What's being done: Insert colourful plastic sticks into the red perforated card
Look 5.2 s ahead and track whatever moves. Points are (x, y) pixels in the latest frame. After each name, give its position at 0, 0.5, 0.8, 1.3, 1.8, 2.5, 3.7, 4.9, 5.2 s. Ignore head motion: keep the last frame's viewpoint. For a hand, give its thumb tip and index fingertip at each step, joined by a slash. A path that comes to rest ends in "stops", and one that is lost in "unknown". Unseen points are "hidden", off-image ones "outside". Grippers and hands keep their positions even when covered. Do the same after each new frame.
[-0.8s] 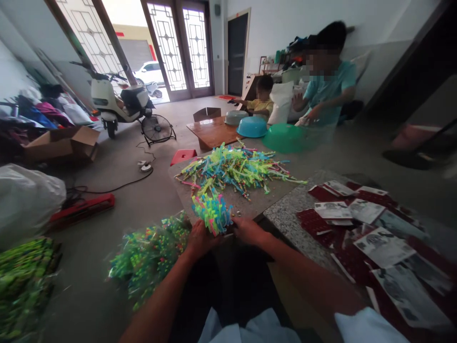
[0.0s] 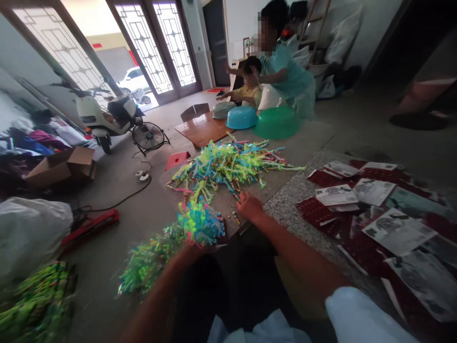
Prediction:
yellow-green plastic stick: hidden hidden hidden hidden hidden hidden (264, 202) (248, 200) (238, 213)
right hand: (238, 203)/(240, 201) (223, 237)/(224, 235) (223, 238)/(223, 237) (225, 236)/(224, 234) (233, 211)/(233, 213) (234, 173)/(237, 173) (276, 192)/(272, 191) (241, 220)/(243, 221) (228, 230)/(231, 230)

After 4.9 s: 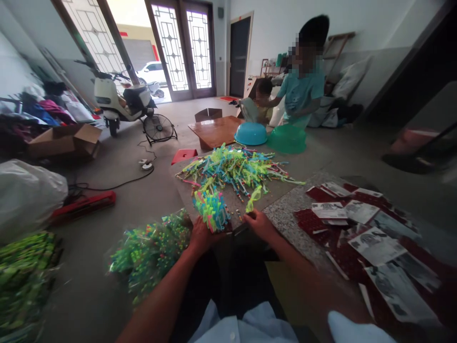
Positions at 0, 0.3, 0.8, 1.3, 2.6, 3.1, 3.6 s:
yellow-green plastic stick: (253, 199) (243, 210) hidden hidden hidden hidden hidden
yellow-green plastic stick: hidden hidden hidden hidden (269, 193) (280, 192) (280, 193)
right hand: (245, 216)/(246, 218) (232, 223)/(234, 224) (230, 226)/(231, 224) (239, 213)/(238, 214) (281, 197)/(280, 197) (290, 188)/(292, 190) (291, 189)/(292, 191)

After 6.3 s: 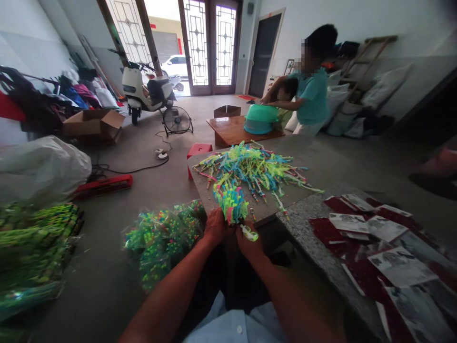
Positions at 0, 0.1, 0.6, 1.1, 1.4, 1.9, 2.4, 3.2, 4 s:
yellow-green plastic stick: (249, 232) (251, 229) (249, 221) (259, 231) (259, 218) (249, 222) (248, 210) hidden hidden

